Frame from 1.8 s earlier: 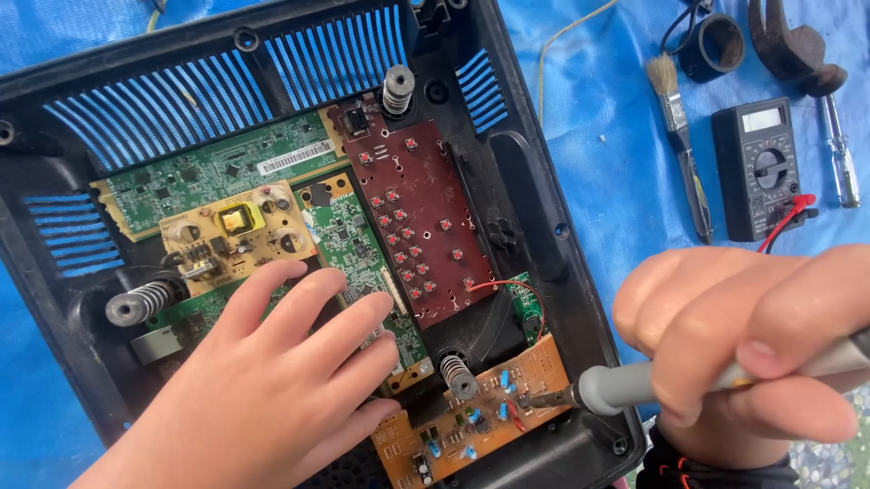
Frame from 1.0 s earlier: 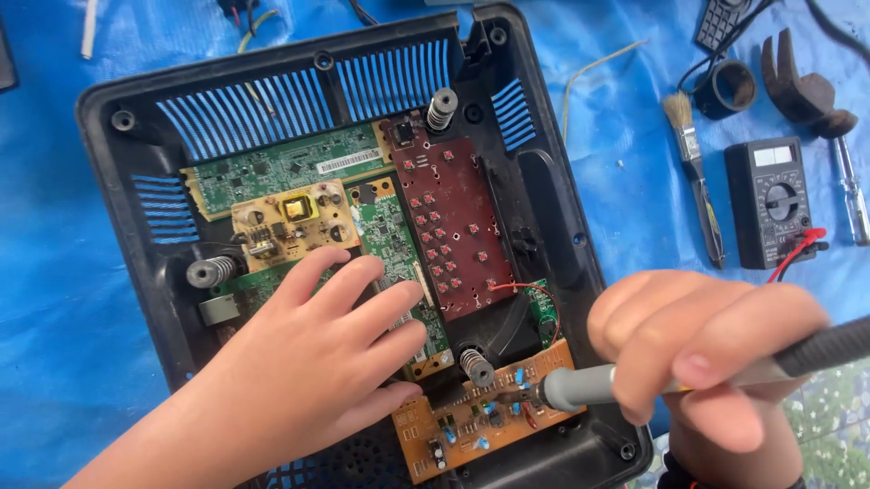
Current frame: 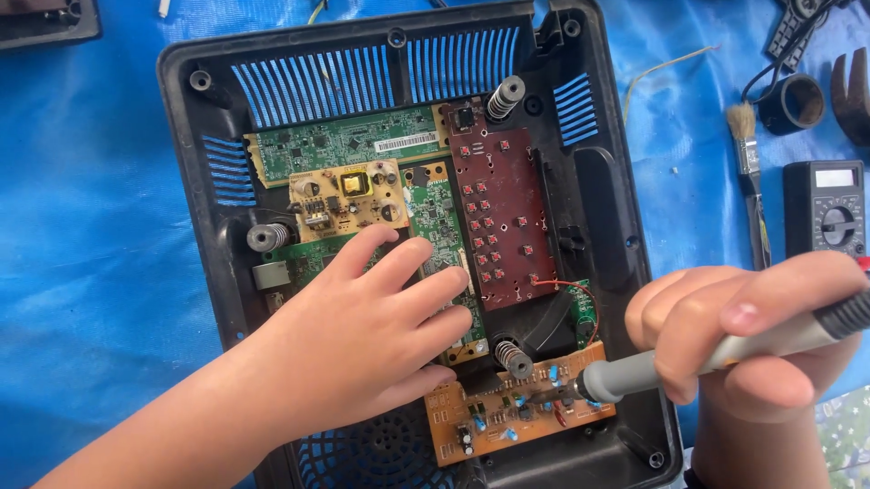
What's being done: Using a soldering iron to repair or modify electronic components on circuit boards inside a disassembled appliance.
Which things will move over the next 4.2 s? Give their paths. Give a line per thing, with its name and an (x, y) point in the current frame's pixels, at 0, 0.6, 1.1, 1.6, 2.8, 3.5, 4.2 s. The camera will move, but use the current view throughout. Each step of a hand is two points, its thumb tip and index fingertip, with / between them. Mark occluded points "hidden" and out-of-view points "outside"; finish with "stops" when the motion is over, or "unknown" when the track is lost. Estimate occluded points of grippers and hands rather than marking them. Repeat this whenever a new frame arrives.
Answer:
grey and white soldering iron: (707, 356) (720, 387) (737, 389) (758, 400) (722, 405) (703, 411) (678, 408)
left hand: (447, 373)/(432, 326) (450, 394)/(429, 325) (449, 399)/(434, 325) (449, 400)/(439, 325) (453, 397)/(431, 325) (451, 391)/(432, 321) (449, 391)/(434, 322)
right hand: (790, 383)/(740, 324) (828, 436)/(760, 386) (854, 448)/(766, 385) (807, 437)/(753, 393) (811, 439)/(731, 382) (812, 460)/(723, 402) (756, 434)/(705, 401)

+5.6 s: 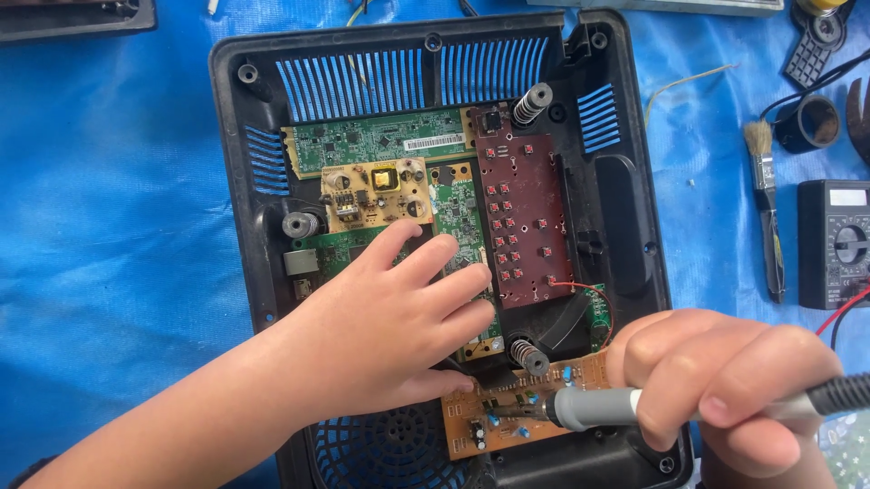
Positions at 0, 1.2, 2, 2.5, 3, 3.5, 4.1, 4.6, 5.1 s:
grey and white soldering iron: (680, 406) (659, 449) (643, 423) (652, 405) (647, 410) (666, 410) (678, 410) (703, 410) (699, 400)
left hand: (466, 389)/(457, 314) (463, 391)/(459, 313) (462, 388)/(458, 314) (458, 390)/(455, 322) (454, 391)/(458, 318) (458, 385)/(454, 319) (431, 436)/(453, 320) (437, 434)/(456, 315) (440, 431)/(450, 318)
right hand: (781, 446)/(718, 411) outside/(754, 485) (765, 465)/(729, 456) (826, 467)/(745, 419) (775, 467)/(745, 448) (788, 446)/(762, 452) (788, 451)/(775, 450) (802, 421)/(750, 468) (808, 449)/(795, 445)

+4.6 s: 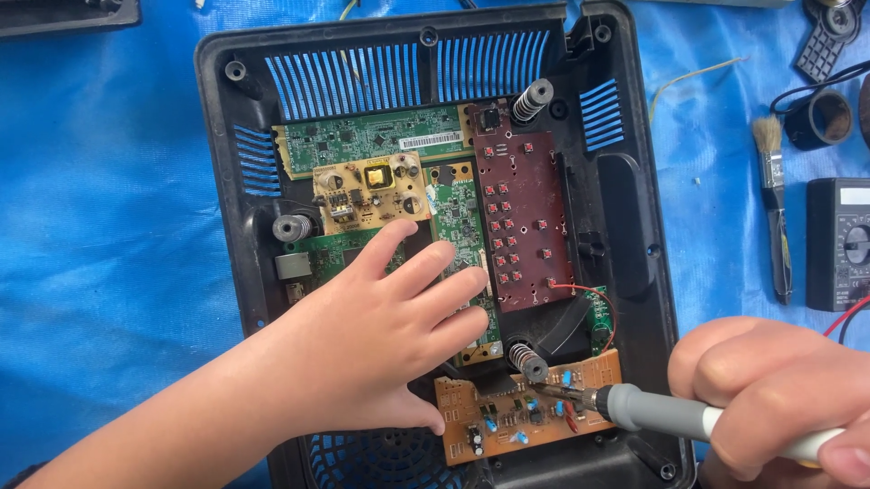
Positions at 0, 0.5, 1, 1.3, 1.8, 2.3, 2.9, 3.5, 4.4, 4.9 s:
grey and white soldering iron: (711, 424) (707, 415) (714, 413) (724, 413) (734, 407) (723, 401) (732, 401) (753, 391) (785, 360) (771, 379)
right hand: (816, 439)/(760, 485) (822, 470)/(809, 467) (782, 457)/(789, 455) (814, 449)/(805, 459) outside/(826, 450) outside/(821, 434) outside/(837, 426) outside/(856, 400) outside (780, 383)/outside

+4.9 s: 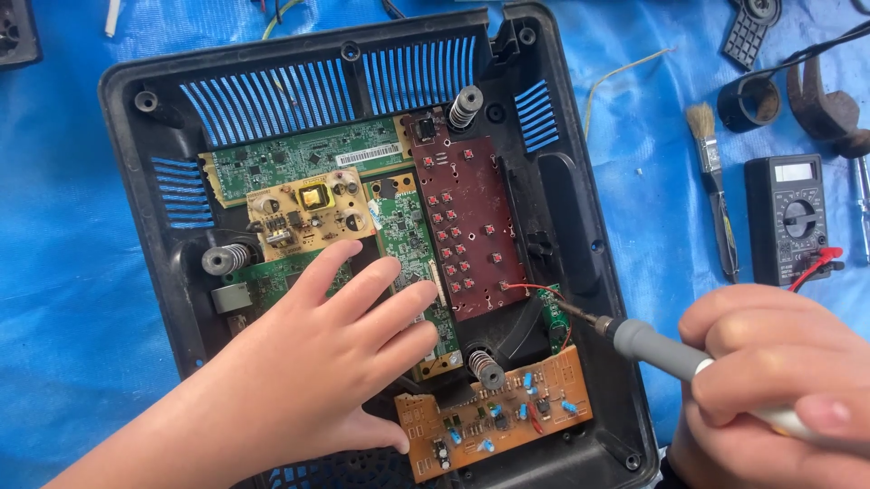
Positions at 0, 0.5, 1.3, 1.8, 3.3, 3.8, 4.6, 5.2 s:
right hand: (717, 373)/(798, 423) (794, 397)/(743, 439) outside/(739, 434) outside/(765, 418) outside/(789, 391) outside/(736, 417) outside/(772, 438) outside/(768, 395)

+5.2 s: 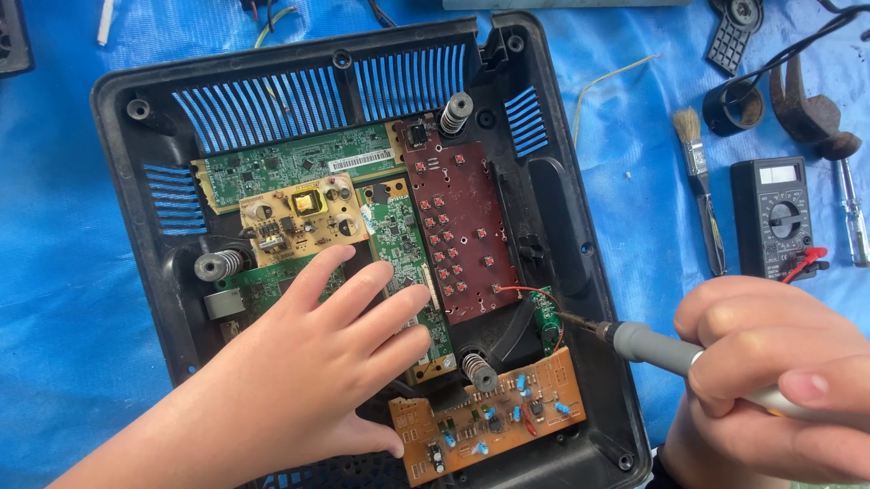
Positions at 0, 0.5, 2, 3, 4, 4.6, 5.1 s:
grey and white soldering iron: (700, 363) (700, 362) (725, 303) (786, 361) (725, 347) (720, 359) (724, 356)
right hand: (866, 465)/(754, 394) outside/(772, 391) (802, 315)/(778, 268) (833, 383)/(784, 292) (689, 334)/(717, 284) (673, 347)/(708, 295) (692, 344)/(717, 294)

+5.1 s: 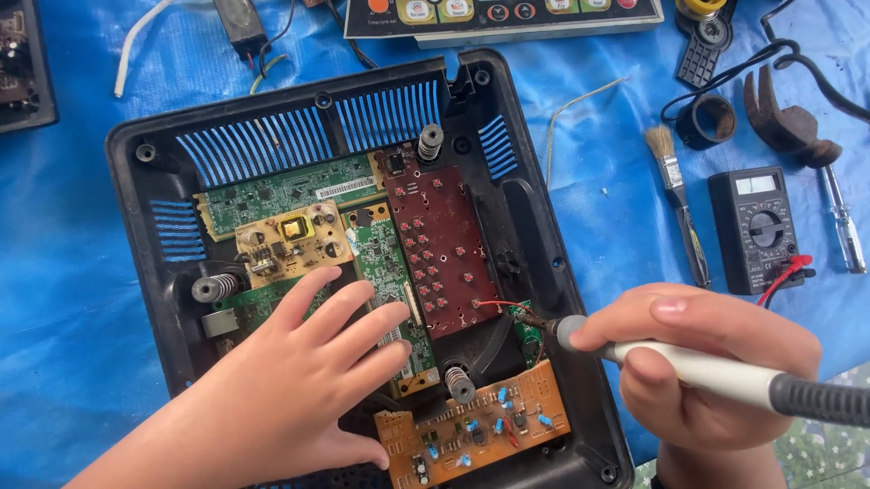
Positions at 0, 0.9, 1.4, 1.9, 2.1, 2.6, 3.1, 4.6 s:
left hand: (389, 469)/(389, 357) (386, 472)/(385, 358) (386, 474)/(400, 349) (389, 469)/(431, 329) stops
right hand: (638, 350)/(658, 302) (640, 341)/(662, 298) (637, 338)/(657, 292) (637, 342)/(656, 292) (636, 341)/(657, 292) (636, 344)/(660, 291) (637, 346)/(673, 295) (723, 351)/(741, 305)

